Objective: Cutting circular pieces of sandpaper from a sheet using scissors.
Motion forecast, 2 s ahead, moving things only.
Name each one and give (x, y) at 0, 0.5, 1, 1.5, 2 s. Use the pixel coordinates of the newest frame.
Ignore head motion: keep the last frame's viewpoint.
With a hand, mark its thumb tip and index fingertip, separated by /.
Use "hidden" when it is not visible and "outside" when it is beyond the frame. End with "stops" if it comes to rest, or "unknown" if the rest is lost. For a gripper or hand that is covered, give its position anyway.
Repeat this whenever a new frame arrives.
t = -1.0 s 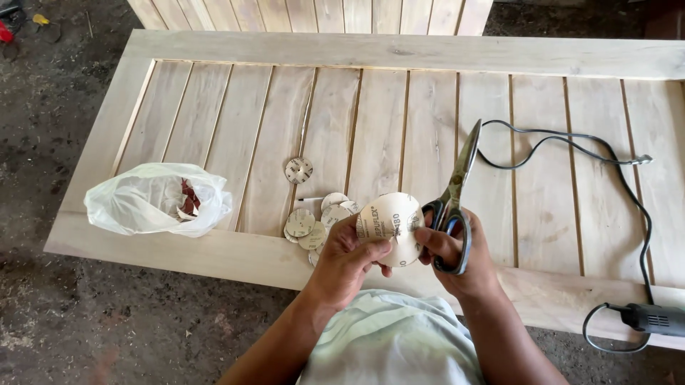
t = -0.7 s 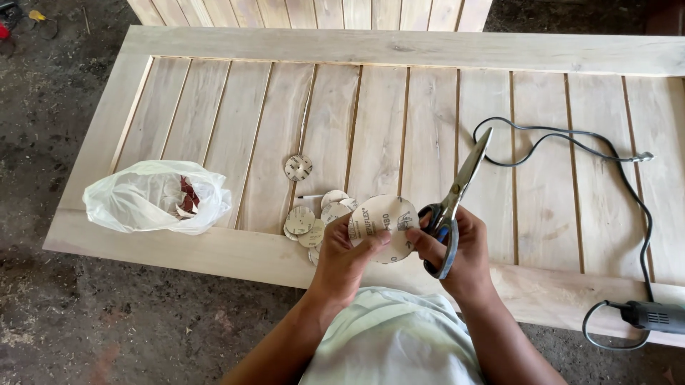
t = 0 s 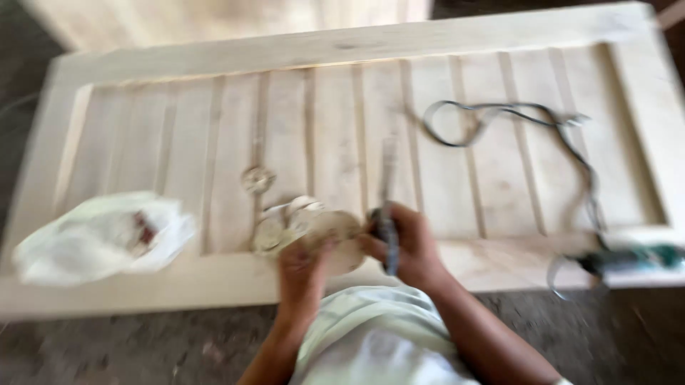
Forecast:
dark-handled metal scissors: (386, 214) (410, 252) (409, 251) (414, 255) (431, 271)
round sandpaper disc with printed back: (335, 241) (339, 278) (350, 275) (331, 267) (300, 252)
left hand: (332, 242)/(337, 236) (340, 277)/(342, 272) (352, 272)/(354, 272) (329, 267)/(329, 269) (297, 253)/(281, 244)
right hand: (362, 239)/(373, 234) (409, 262)/(422, 265) (408, 269)/(420, 260) (416, 269)/(427, 260) (423, 286)/(439, 273)

